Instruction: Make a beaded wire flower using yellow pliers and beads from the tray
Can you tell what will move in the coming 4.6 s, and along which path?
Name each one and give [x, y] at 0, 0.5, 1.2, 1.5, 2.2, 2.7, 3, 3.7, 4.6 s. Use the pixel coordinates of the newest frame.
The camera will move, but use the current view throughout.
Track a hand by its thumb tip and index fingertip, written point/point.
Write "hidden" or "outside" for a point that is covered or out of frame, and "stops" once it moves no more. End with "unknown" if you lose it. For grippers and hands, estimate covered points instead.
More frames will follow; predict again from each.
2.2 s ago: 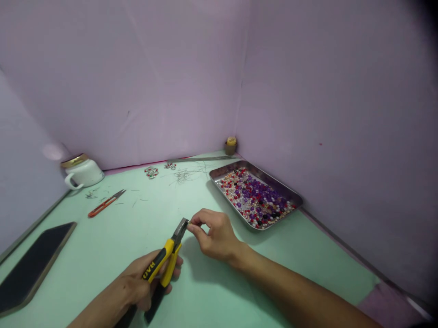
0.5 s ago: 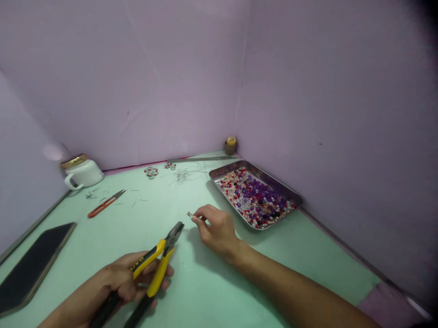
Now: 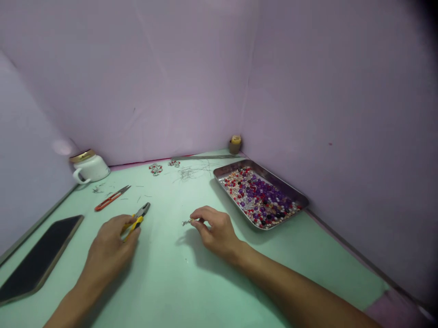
yellow and black pliers: [132, 226] [124, 233] stops
small beaded wire flower: [190, 221] [176, 245] [180, 246] [180, 246] [182, 246] [182, 246] [182, 245] [179, 238] [181, 240]
left hand: [140, 230]/[137, 223] [175, 244]/[177, 248] [174, 249]/[179, 251] [174, 248]/[178, 252] [176, 248]/[179, 248] [174, 252]/[180, 254] [176, 250]/[180, 252] [178, 240]/[178, 238] [176, 244]/[181, 246]
right hand: [195, 222]/[190, 221] [179, 253]/[176, 246] [183, 251]/[182, 250] [187, 248]/[183, 249] [189, 247]/[184, 249] [186, 249]/[186, 252] [188, 247]/[186, 248] [183, 240]/[182, 242] [188, 242]/[183, 243]

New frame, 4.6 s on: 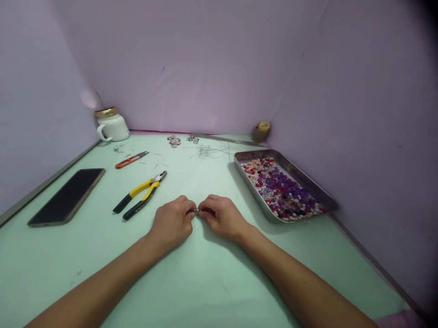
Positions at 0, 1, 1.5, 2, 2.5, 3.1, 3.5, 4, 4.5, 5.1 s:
left hand: [191, 213]/[196, 216] [195, 202]/[194, 213] [196, 202]/[192, 201] [198, 203]/[195, 199] [197, 211]/[199, 210] [193, 212]/[195, 215] [191, 213]/[193, 217] [193, 214]/[197, 207] [196, 213]/[197, 216] [194, 215]/[197, 217]

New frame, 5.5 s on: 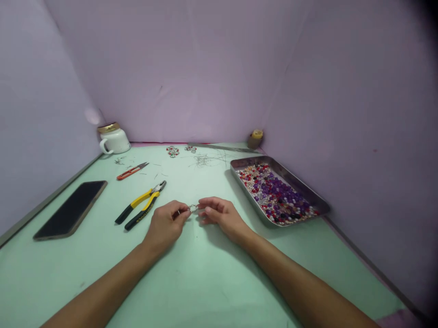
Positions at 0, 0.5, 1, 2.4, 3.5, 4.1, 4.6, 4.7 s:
small beaded wire flower: [193, 210] [200, 207] [204, 208] [195, 212] [196, 218] [194, 215] stops
left hand: [189, 212]/[189, 216] [192, 218]/[197, 209] [188, 214]/[193, 203] [195, 218]/[192, 219] [195, 225]/[196, 230] [195, 221]/[193, 222] [193, 221]/[190, 224] [192, 221]/[189, 225]
right hand: [202, 210]/[199, 204] [214, 195]/[199, 200] [220, 191]/[199, 198] [198, 214]/[197, 214] [198, 224]/[196, 224] [198, 220]/[194, 219] [228, 201]/[224, 197] [231, 201]/[230, 200]

